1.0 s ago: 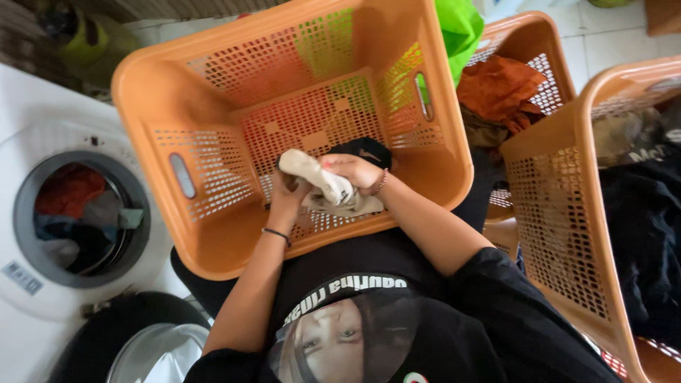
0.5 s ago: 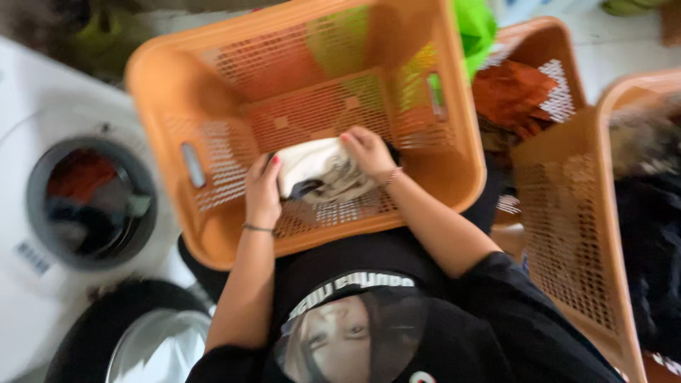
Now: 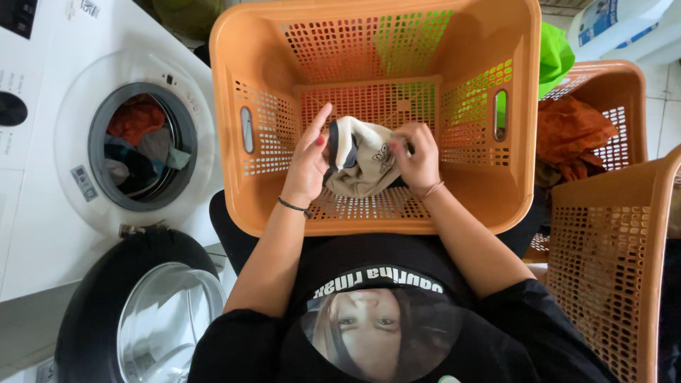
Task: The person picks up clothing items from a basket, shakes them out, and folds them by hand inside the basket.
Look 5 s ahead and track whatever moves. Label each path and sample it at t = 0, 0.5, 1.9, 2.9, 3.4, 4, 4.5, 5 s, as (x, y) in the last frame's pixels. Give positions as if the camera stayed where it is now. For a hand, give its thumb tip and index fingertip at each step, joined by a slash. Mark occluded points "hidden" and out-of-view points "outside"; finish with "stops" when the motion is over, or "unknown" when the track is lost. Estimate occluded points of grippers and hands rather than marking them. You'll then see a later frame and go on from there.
cream garment with dark trim: (360, 157) (342, 140) (345, 156) (367, 161) (360, 169) (350, 180) (345, 186) (360, 188)
left hand: (320, 138)/(329, 108) (277, 140)/(298, 102) (352, 192)/(336, 156) (345, 204)/(345, 167) (335, 202)/(330, 189) (305, 177)/(312, 173) (301, 174)/(306, 170) (341, 163)/(347, 156)
right hand: (393, 142)/(398, 135) (372, 162)/(380, 135) (362, 190)/(350, 189) (400, 141)/(385, 134) (389, 150)/(374, 140) (392, 236)/(383, 213) (460, 246)/(443, 220) (395, 197)/(373, 171)

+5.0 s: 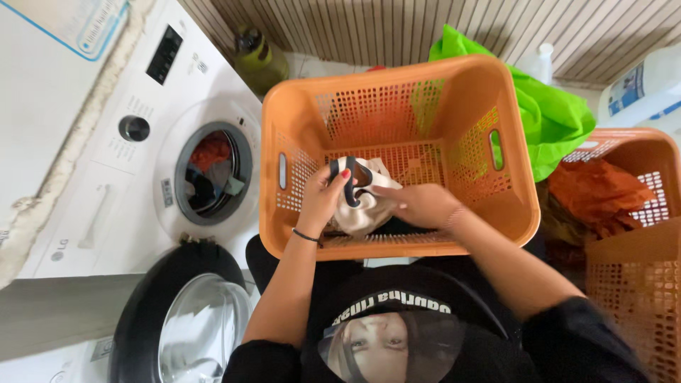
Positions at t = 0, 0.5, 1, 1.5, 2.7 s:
cream garment with dark trim: (362, 197) (362, 180) (384, 175) (361, 183) (370, 199)
left hand: (346, 172)/(352, 169) (302, 144)/(300, 137) (353, 132)/(350, 127) (294, 133)/(291, 127) (353, 198)/(357, 198)
right hand: (393, 209)/(375, 186) (422, 144)/(419, 142) (401, 147)/(399, 112) (430, 189)/(430, 191) (376, 188)/(377, 185)

